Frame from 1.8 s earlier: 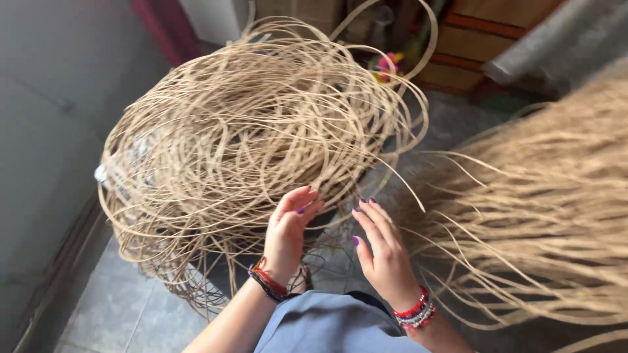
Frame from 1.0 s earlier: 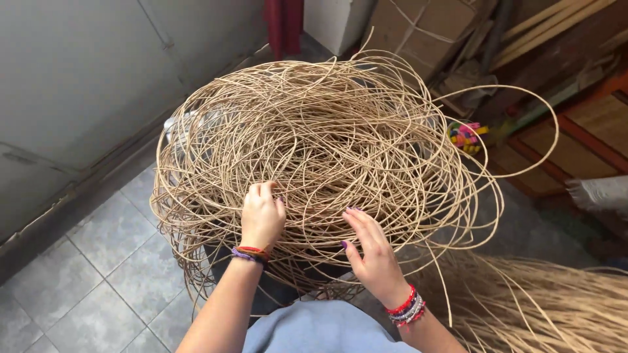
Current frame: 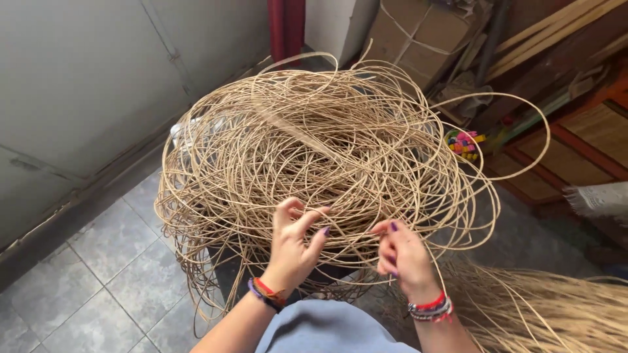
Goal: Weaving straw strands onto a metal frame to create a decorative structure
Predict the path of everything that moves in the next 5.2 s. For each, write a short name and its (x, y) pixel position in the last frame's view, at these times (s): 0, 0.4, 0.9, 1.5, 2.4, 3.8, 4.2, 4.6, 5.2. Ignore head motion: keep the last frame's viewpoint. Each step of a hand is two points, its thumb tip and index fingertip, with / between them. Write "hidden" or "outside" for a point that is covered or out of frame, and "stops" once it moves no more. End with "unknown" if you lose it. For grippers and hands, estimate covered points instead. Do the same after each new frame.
long straw strand: (329, 155) (286, 186) (378, 218) (355, 202) (398, 285) (370, 220) (363, 208) (369, 227) (374, 257)
left hand: (323, 228)/(327, 209) (322, 213)/(336, 223) (364, 291)/(364, 280) (359, 265)/(355, 291) outside (405, 253)/(411, 271) (397, 259)/(404, 260) (395, 261)/(403, 277) (353, 204)/(355, 212)
right hand: (392, 224)/(372, 233) (382, 273)/(376, 281) (369, 244)/(358, 251) (405, 298)/(396, 306) outside outside outside outside outside/(417, 352)

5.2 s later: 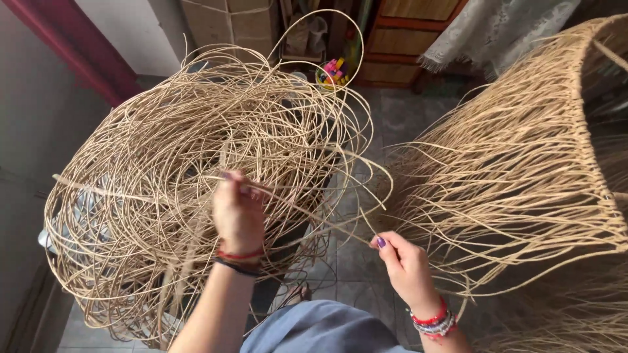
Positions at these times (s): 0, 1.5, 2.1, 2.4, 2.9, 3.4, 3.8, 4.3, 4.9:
long straw strand: (289, 204) (404, 253) (474, 287) (490, 305) outside outside outside outside (598, 346)
left hand: (241, 177)/(246, 181) (405, 251)/(409, 248) (440, 221)/(439, 226) outside outside/(567, 352) (528, 339)/(533, 330) (512, 300)/(520, 304) (531, 319)/(534, 324) (562, 308)/(565, 315)
right hand: (381, 242)/(371, 245) (414, 275)/(395, 277) outside/(498, 346) outside outside outside outside outside outside

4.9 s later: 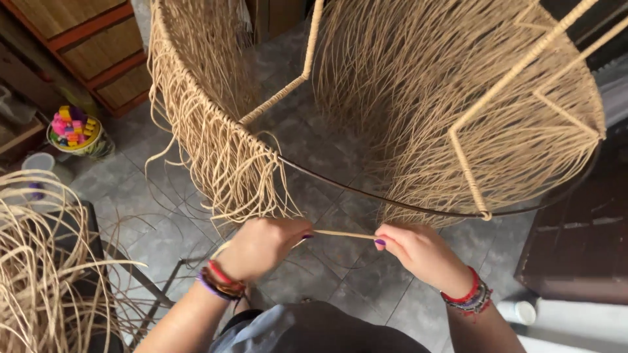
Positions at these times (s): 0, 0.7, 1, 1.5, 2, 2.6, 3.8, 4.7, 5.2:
long straw strand: (341, 233) (334, 204) (319, 169) (351, 187) (355, 222) (346, 200) (337, 213) (336, 209) (331, 200)
left hand: (299, 234)/(307, 236) (266, 210)/(281, 191) (319, 216)/(321, 175) (334, 203)/(332, 192) (350, 217)/(352, 217) (339, 237)/(344, 218) (330, 267)/(318, 282) (326, 256)/(313, 270) (333, 232)/(324, 251)
right hand: (382, 241)/(382, 249) (396, 210)/(381, 205) (345, 170)/(345, 169) (346, 192)/(362, 162) (349, 238)/(358, 245) (350, 226)/(344, 228) (347, 220)/(342, 208) (343, 217)/(339, 208) (342, 214)/(335, 205)

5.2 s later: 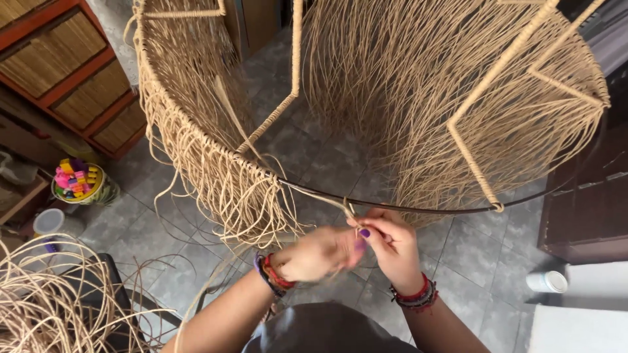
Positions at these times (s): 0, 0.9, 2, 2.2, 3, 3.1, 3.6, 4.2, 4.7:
long straw strand: (349, 214) (328, 225) (325, 196) (319, 199) (265, 202) (217, 181) (259, 208) (299, 209) hidden
left hand: (358, 247)/(352, 267) (300, 268)/(297, 241) (307, 111)/(302, 145) (306, 154)/(317, 187) (247, 217)/(259, 245) (217, 207)/(236, 228) (270, 249)/(297, 227) (286, 311)/(271, 262) outside
right hand: (363, 225)/(354, 218) (348, 234)/(338, 228) (336, 244)/(330, 260) (336, 252)/(329, 261) (326, 211)/(329, 206) (332, 212)/(335, 207) (343, 208)/(340, 200) (319, 275)/(311, 250) outside

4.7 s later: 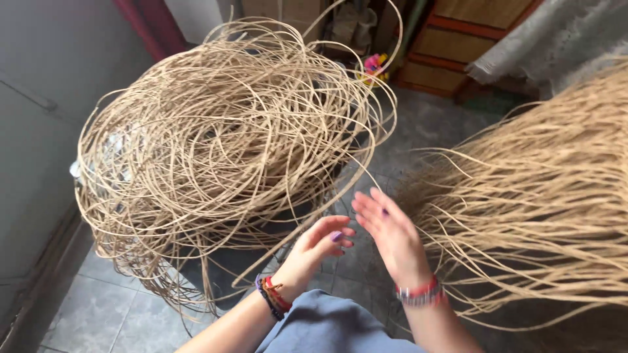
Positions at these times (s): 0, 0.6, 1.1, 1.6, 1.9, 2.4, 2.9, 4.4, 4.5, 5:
long straw strand: (309, 221) (337, 174) (380, 160) (379, 179) (372, 164) (374, 170) (381, 163) (381, 203) (377, 209) (370, 207)
left hand: (337, 233)/(347, 221) (306, 129)/(318, 139) (406, 184)/(424, 192) (340, 130)/(353, 141) (394, 173)/(413, 179) (366, 173)/(385, 175) (329, 145)/(339, 153) (349, 162)/(347, 181) (358, 177)/(356, 197) (344, 161)/(352, 178)
right hand: (383, 211)/(369, 191) (401, 240)/(391, 251) (393, 215)/(391, 183) (412, 228)/(404, 226) (398, 208)/(393, 194) (402, 205)/(393, 200) (425, 218)/(416, 217) (425, 229)/(407, 223) (414, 226)/(399, 226) (411, 238)/(396, 242)

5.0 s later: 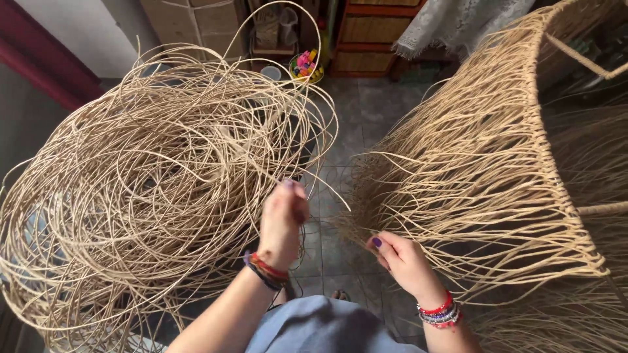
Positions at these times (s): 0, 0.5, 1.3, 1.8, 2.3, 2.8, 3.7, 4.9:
long straw strand: (334, 224) (356, 257) (469, 276) (505, 325) outside outside outside (525, 350)
left hand: (295, 186)/(308, 202) (338, 199)/(350, 228) (463, 236)/(468, 260) (527, 320)/(532, 333) outside (503, 320)/(549, 268) (478, 318)/(483, 317) (477, 293)/(486, 304)
right hand: (380, 240)/(367, 248) (403, 254)/(388, 258) (478, 302)/(457, 288) (499, 332)/(475, 349) outside outside outside outside

